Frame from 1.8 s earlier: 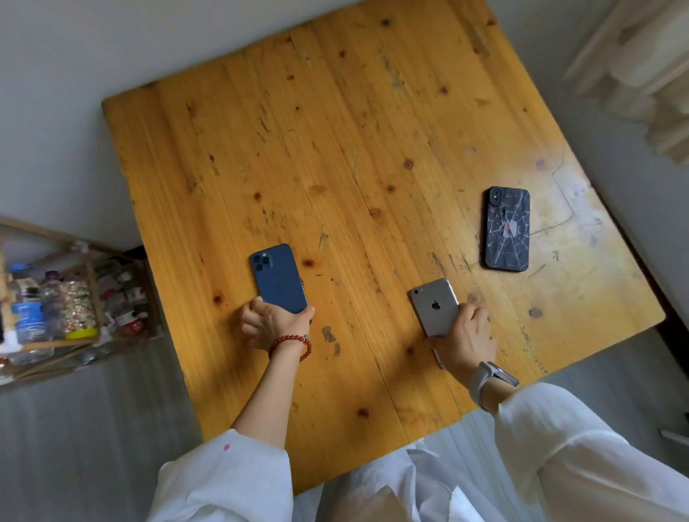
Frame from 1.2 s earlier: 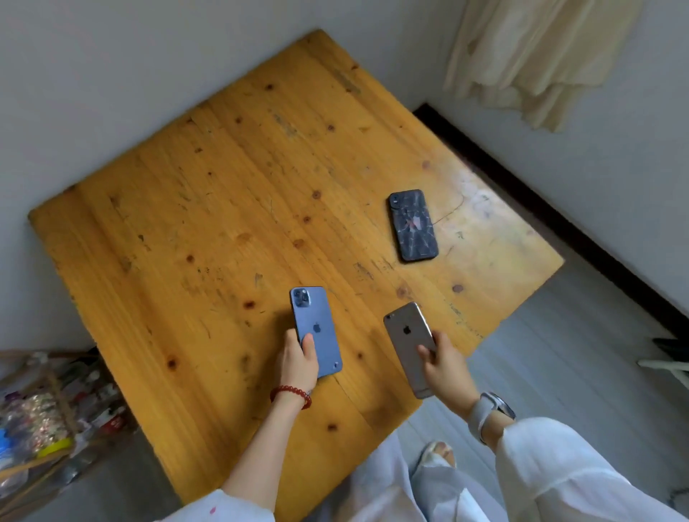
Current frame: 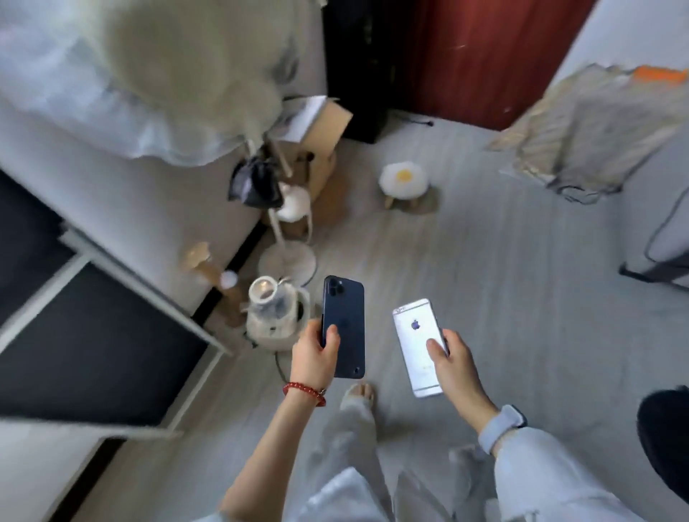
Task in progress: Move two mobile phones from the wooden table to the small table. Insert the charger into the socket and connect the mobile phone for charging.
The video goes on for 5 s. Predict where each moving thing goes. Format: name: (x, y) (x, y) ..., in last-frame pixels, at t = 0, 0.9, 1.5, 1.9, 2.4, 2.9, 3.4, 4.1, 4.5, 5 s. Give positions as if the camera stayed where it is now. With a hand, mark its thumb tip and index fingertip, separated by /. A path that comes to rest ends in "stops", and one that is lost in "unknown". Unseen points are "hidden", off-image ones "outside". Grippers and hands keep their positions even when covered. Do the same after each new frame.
dark blue iPhone: (344, 326) (601, 77) (647, 22) (672, 32) (662, 84) (658, 88) stops
silver iPhone: (421, 348) (637, 112) (685, 40) outside (687, 90) (681, 90) stops
wide white charger with white cable: hidden (623, 82) (623, 82) (623, 82) (623, 82) (623, 82) (617, 85) (655, 49) (684, 58) (685, 65)
left hand: (331, 324)/(331, 337) (585, 82)/(583, 86) (637, 24)/(633, 30) (664, 35)/(662, 39) (656, 85)/(652, 91) (649, 87)/(642, 90) (621, 86)/(609, 87) (658, 52)/(648, 61) (674, 51)/(672, 59) (654, 75)/(651, 69)
right hand: (429, 341)/(426, 339) (643, 114)/(640, 116) outside outside outside (688, 90)/(682, 93) (665, 84)/(658, 86) (673, 47)/(673, 47) outside/(688, 58) outside

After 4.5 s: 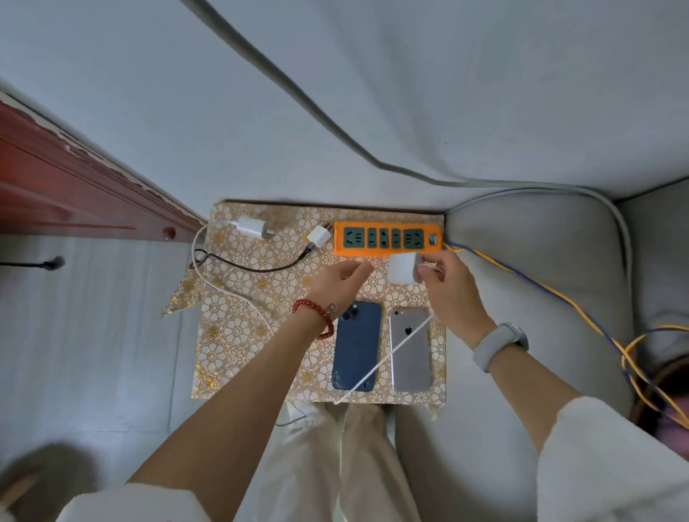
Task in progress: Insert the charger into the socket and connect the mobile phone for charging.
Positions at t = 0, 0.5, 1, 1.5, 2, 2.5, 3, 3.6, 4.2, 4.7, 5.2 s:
wide white charger with white cable: (404, 268) (426, 235) (415, 235) (413, 235) (415, 237) (412, 251) (414, 247) (417, 249) (421, 249) (427, 249) (420, 239)
left hand: (370, 262)/(373, 277) (361, 272)/(360, 235) (360, 279)/(359, 240) (362, 280)/(358, 244) (348, 394)/(359, 366) (355, 368)/(358, 359) (254, 308)/(275, 319) (351, 396)/(354, 403) (384, 406)/(383, 355) (402, 397)/(392, 392) (399, 439)/(393, 441)
right hand: (422, 264)/(417, 258) (447, 229)/(438, 222) (422, 232)/(423, 231) (418, 228)/(418, 232) (396, 370)/(387, 372) (417, 317)/(398, 314) (372, 437)/(366, 443) (394, 388)/(385, 378) (420, 378)/(419, 359) (448, 380)/(454, 370) (449, 374)/(448, 373)

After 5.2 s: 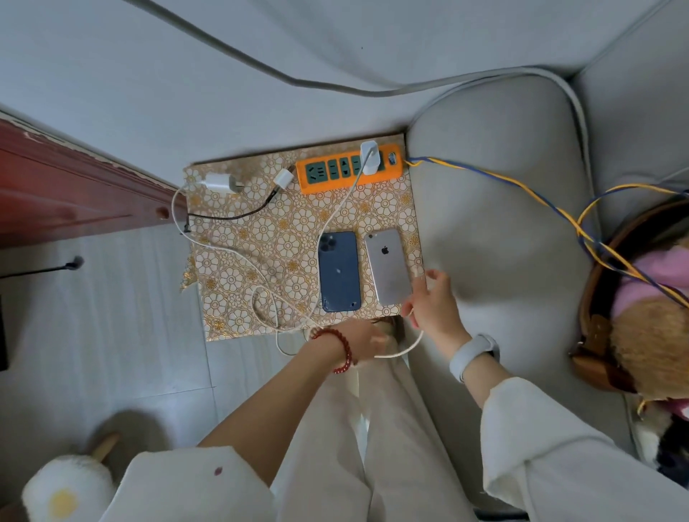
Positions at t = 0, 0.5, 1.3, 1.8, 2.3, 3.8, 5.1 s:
silver iPhone: (389, 266) (387, 264) (366, 252) (362, 256) (378, 261) (387, 261) (387, 261)
left hand: (380, 339)/(379, 343) (374, 281)/(381, 271) (360, 256)/(365, 256) (358, 260)/(362, 262) (373, 266)/(378, 267) (354, 277)/(361, 281) (196, 203)/(207, 197)
right hand: (417, 276)/(417, 277) (406, 272)/(397, 279) (391, 295)/(391, 314) (388, 299)/(383, 318) (395, 311)/(390, 330) (356, 208)/(344, 208) (265, 203)/(261, 171)

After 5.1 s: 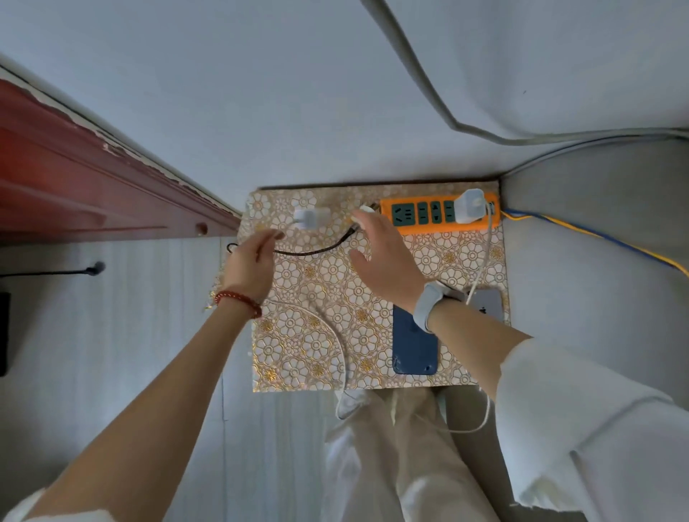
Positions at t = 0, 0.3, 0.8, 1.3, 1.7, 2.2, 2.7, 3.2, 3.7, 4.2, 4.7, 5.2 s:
slim white charger with white cable: (310, 217) (319, 257) (411, 217) (454, 204) (460, 199) (457, 201) (449, 203) (448, 205) (446, 215) (447, 221) (463, 233) (473, 255)
left hand: (271, 236)/(282, 230) (279, 246)/(293, 241) (332, 255)/(335, 259) (361, 221)/(357, 226) (373, 201)/(371, 207) (375, 198)/(373, 205) (362, 203)/(359, 208) (347, 288)/(334, 278) (360, 362)/(362, 361) (376, 376)/(374, 378) (342, 346)/(349, 338) (359, 388)/(377, 405)
right hand: (354, 247)/(352, 209) (319, 271)/(306, 241) (402, 233)/(401, 204) (442, 224)/(443, 193) (444, 218)/(450, 186) (442, 219)/(447, 188) (437, 222)/(442, 195) (476, 273)/(472, 243) (431, 392)/(417, 381) (424, 403)/(411, 386) (433, 397)/(422, 406) (405, 396)/(391, 394)

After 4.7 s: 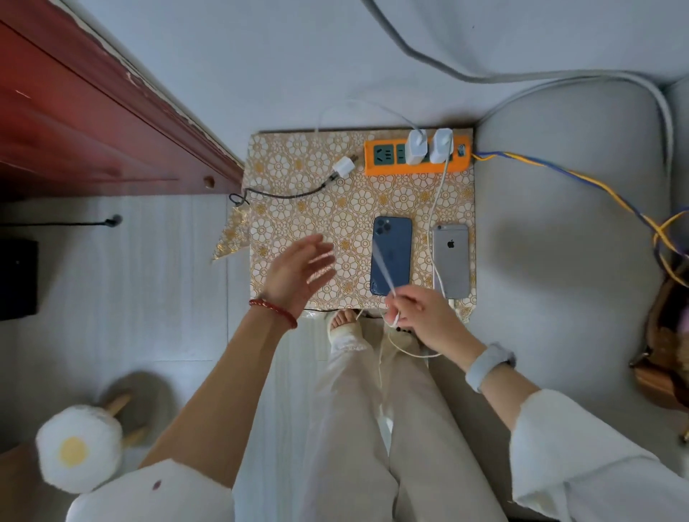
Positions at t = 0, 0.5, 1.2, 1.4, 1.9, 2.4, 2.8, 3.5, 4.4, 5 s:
slim white charger with white cable: (417, 146) (410, 146) (400, 145) (402, 144) (410, 142) (411, 142) (414, 143) stops
left hand: (320, 247)/(326, 239) (329, 271)/(341, 280) (332, 304)/(340, 288) (285, 267)/(300, 274) (343, 291)/(357, 283) (346, 307)/(342, 251) (298, 273)/(306, 279) (383, 286)/(378, 296) (356, 297)/(357, 291) (387, 272)/(379, 261)
right hand: (395, 294)/(386, 303) (367, 282)/(356, 280) (367, 293)/(360, 313) (386, 304)/(388, 314) (374, 283)/(365, 287) (387, 295)/(381, 300) (441, 287)/(434, 297) (416, 293)/(413, 286) (444, 270)/(432, 275) (416, 269)/(405, 269)

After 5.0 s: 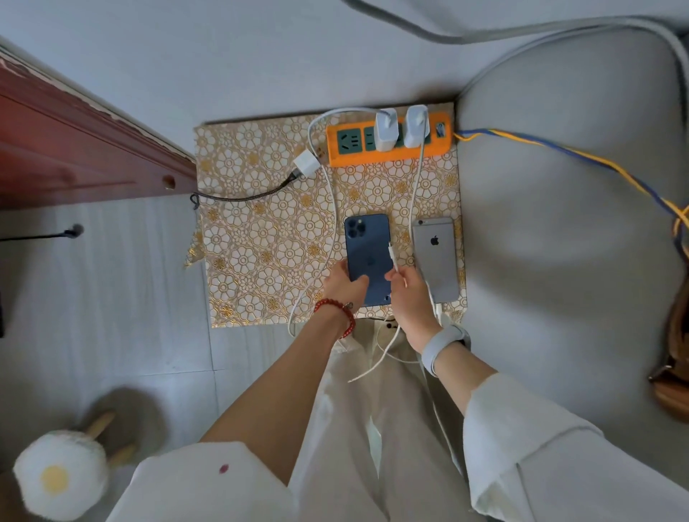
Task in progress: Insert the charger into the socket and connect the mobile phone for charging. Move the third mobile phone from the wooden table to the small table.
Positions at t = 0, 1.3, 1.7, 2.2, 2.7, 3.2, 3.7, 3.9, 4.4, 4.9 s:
dark blue iPhone: (369, 258) (331, 236) (326, 230) (334, 229) (349, 243) (382, 264) (392, 261) (391, 264) (391, 264) hidden
left hand: (363, 279)/(354, 266) (328, 251)/(332, 244) (324, 245)/(329, 239) (328, 247)/(330, 241) (336, 263)/(338, 252) (363, 279)/(363, 273) (382, 284)/(364, 260) (359, 283)/(340, 260) outside unknown
right hand: (396, 273)/(383, 274) (369, 289)/(365, 302) (370, 285)/(366, 297) (371, 281)/(369, 301) (374, 300)/(372, 322) (409, 240)/(407, 236) (439, 241)/(433, 244) (440, 253)/(434, 246) outside unknown

